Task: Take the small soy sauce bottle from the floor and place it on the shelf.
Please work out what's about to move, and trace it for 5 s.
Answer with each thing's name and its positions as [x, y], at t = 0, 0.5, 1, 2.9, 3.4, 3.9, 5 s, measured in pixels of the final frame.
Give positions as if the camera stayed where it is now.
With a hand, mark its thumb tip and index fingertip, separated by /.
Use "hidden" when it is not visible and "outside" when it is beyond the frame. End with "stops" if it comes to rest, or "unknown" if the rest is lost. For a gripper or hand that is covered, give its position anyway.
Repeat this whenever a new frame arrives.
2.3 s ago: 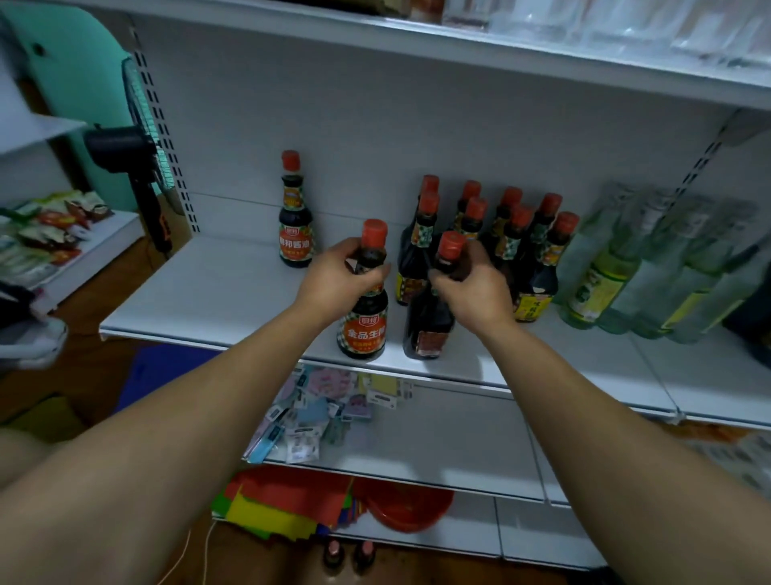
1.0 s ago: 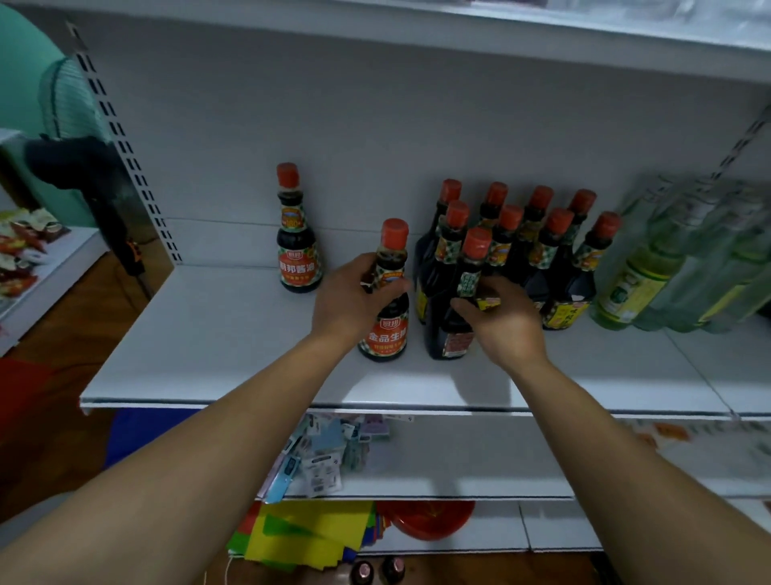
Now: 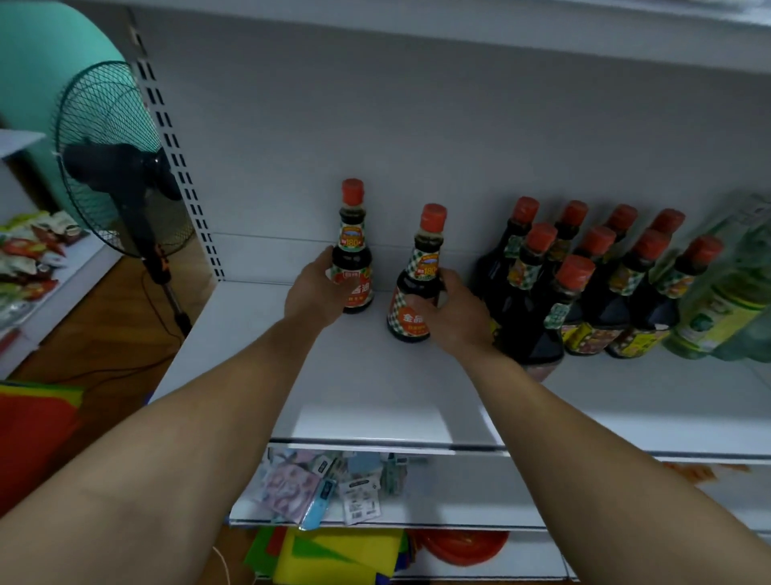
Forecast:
small soy sauce bottle with red-orange label: [352, 257] [355, 257] [357, 259] hidden hidden hidden [349, 224]
small soy sauce bottle with orange label: [417, 285] [403, 266] [405, 261] hidden hidden hidden [402, 238]
small dark soy sauce bottle with green-checked neck: outside outside outside outside outside outside [463, 578]
right hand: [411, 292]/[427, 271] [395, 274]/[411, 249] [395, 268]/[415, 244] outside outside outside [467, 563]/[470, 539]

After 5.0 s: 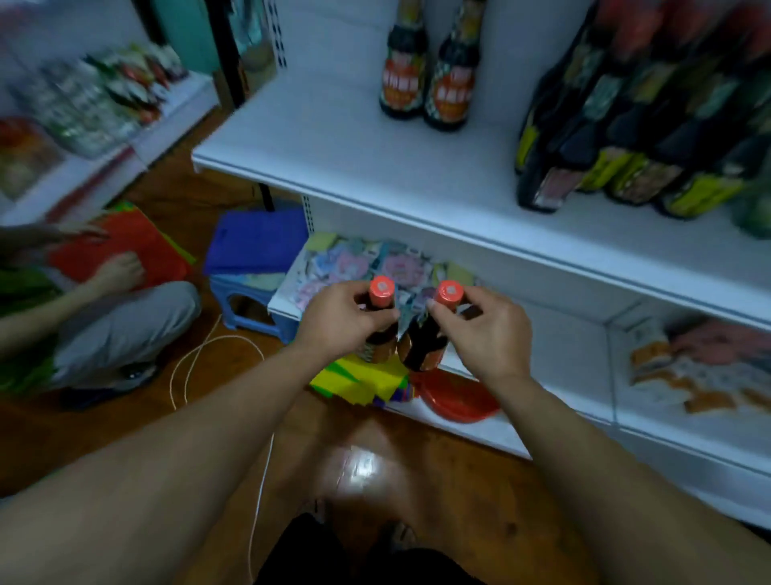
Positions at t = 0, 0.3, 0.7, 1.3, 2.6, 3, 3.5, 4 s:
small soy sauce bottle with green-checked orange label: [378, 328] [383, 249] [377, 137] [380, 81] [392, 58] stops
small dark soy sauce bottle with green-checked neck: [429, 334] [460, 263] [459, 146] [439, 98] [447, 85] [448, 84] [447, 83] [447, 66]
left hand: [402, 314]/[391, 296] [421, 195]/[400, 187] [416, 65]/[401, 62] [404, 68]/[402, 33] [403, 59]/[395, 38] [403, 59]/[395, 42] [403, 55]/[396, 41] [388, 38]/[373, 31]
right hand: [431, 300]/[441, 296] [475, 176]/[486, 190] [478, 21]/[491, 63] [437, 41]/[467, 47] [439, 67]/[465, 65] [439, 67]/[464, 62] [436, 65]/[460, 63] [458, 63]/[468, 61]

